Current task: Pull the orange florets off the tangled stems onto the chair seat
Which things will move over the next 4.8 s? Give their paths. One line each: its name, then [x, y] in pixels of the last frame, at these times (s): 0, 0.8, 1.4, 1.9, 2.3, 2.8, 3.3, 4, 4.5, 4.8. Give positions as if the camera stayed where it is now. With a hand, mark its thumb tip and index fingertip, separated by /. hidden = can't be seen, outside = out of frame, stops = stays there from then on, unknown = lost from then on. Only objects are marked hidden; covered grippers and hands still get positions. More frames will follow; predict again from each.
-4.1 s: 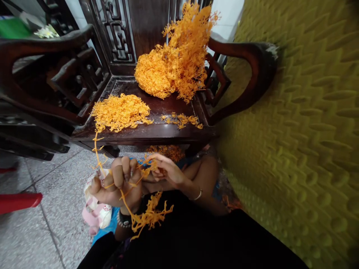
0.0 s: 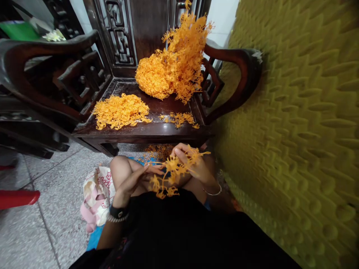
orange branching stem with florets: [174, 170] [181, 188] [210, 194] [235, 200] [188, 165] [172, 158] [177, 175] [189, 159] [194, 148] [197, 147]
left hand: [150, 165]/[156, 169] [167, 171]/[165, 167] [172, 173]/[172, 173] [149, 156]/[149, 153] [186, 172]/[179, 158] [170, 157]/[174, 163] [168, 171]/[174, 181] [152, 155]/[155, 160] [175, 126]/[178, 137] [182, 142]/[176, 153]
right hand: [175, 148]/[174, 158] [167, 167]/[178, 176] [178, 170]/[192, 178] [213, 166]/[220, 180] [192, 156]/[190, 161] [176, 158]/[179, 165] [185, 164]/[198, 175] [205, 129]/[214, 145] [213, 122]/[218, 140] [217, 117]/[220, 136]

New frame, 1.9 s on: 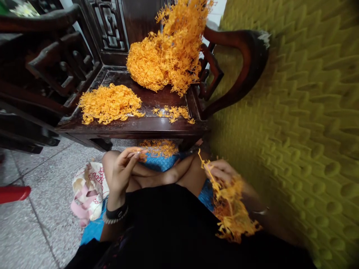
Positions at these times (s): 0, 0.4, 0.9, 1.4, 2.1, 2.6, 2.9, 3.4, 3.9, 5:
orange branching stem with florets: [227, 202] [180, 162] [164, 155] [167, 175] [180, 158] [186, 146] [190, 144] [182, 142] [194, 160] [207, 140]
left hand: [138, 154]/[138, 150] [177, 170]/[171, 155] [162, 154]/[166, 161] [157, 171]/[164, 181] [141, 153]/[145, 157] [166, 121]/[171, 132] [174, 138]/[168, 150] [163, 131]/[166, 139] [147, 143]/[147, 154] [170, 113]/[165, 110]
right hand: [206, 165]/[213, 179] [185, 153]/[183, 158] [168, 156]/[171, 162] [175, 164]/[189, 175] [199, 125]/[208, 142] [208, 117]/[213, 137] [212, 112]/[215, 133] [198, 119]/[200, 138] [254, 130]/[244, 157] [265, 119]/[252, 146]

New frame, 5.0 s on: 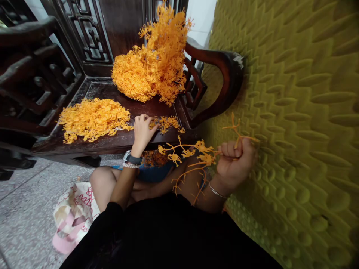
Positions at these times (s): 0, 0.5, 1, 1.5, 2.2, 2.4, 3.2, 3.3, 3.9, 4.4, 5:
orange branching stem with florets: [197, 153] [192, 151] [187, 153] [183, 155] [172, 176] [174, 193] [174, 161] [188, 153] [186, 142] [177, 153] [179, 175]
left hand: [159, 124]/[154, 120] [159, 147]/[155, 133] [175, 158]/[150, 133] [155, 151]/[147, 138] [124, 150]/[126, 164] [105, 167]/[112, 182] [111, 142]/[120, 145] [132, 131]/[136, 135] [151, 119]/[150, 113] [157, 147]/[154, 159] [121, 166]/[120, 183]
right hand: [247, 134]/[238, 157] [238, 132]/[230, 156] [218, 137]/[215, 158] [210, 141]/[208, 161] [200, 182]/[206, 198] [209, 202]/[208, 204] [218, 153]/[208, 172] [221, 148]/[211, 168] [215, 136]/[208, 155] [205, 140]/[202, 158] [222, 151]/[216, 174]

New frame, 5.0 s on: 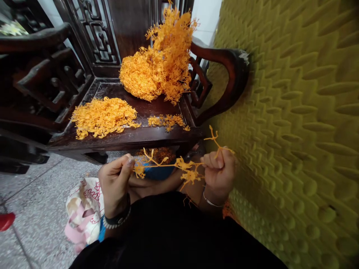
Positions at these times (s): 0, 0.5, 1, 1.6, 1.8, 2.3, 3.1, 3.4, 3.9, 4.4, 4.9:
orange branching stem with florets: [186, 168] [193, 179] [191, 168] [178, 159] [166, 167] [157, 175] [156, 193] [156, 193] [166, 197] [166, 175] [169, 185]
left hand: [131, 159]/[129, 176] [90, 166]/[97, 186] [151, 171]/[162, 173] [166, 168]/[161, 184] [181, 185]/[171, 198] [157, 175]/[153, 192] [143, 183]/[135, 198] [136, 181]/[132, 198] [116, 172]/[126, 197] [155, 167]/[155, 185] [159, 176]/[154, 200]
right hand: [228, 145]/[222, 168] [250, 152]/[242, 178] [232, 145]/[223, 168] [201, 144]/[192, 148] [218, 151]/[209, 147] [158, 177]/[153, 175] [155, 194]/[163, 200] [159, 190]/[166, 201] [163, 197]/[166, 207] [163, 175]/[181, 182] [170, 186]/[178, 190]

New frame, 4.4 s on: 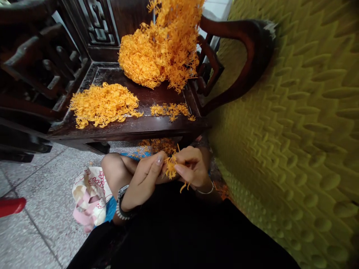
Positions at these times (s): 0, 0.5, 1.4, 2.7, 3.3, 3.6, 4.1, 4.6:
orange branching stem with florets: [173, 167] [176, 177] [189, 151] [186, 162] [186, 162] [182, 167] [202, 161] [192, 164]
left hand: [161, 158]/[161, 176] [166, 168]/[161, 191] [157, 111]/[158, 112] [179, 149]/[189, 156] [178, 163]/[173, 174] [173, 169]/[171, 178] [111, 155]/[122, 146] [184, 172]/[187, 160]
right hand: [171, 166]/[189, 174] [178, 178]/[185, 181] [193, 135]/[187, 133] [193, 130]/[196, 131] [197, 145]/[201, 145] [200, 150]/[204, 149] [239, 140]/[243, 144] [205, 128]/[207, 133]

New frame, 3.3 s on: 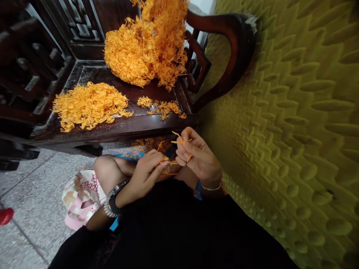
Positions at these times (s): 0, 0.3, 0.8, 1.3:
orange branching stem with florets: [174, 161] [170, 166] [190, 158] [179, 162]
left hand: [167, 162]/[163, 173] [162, 168]/[161, 177] [96, 158]/[108, 147] [173, 170]/[176, 158]
right hand: [183, 142]/[188, 142] [186, 148]/[190, 147] [224, 135]/[228, 139] [190, 125]/[193, 130]

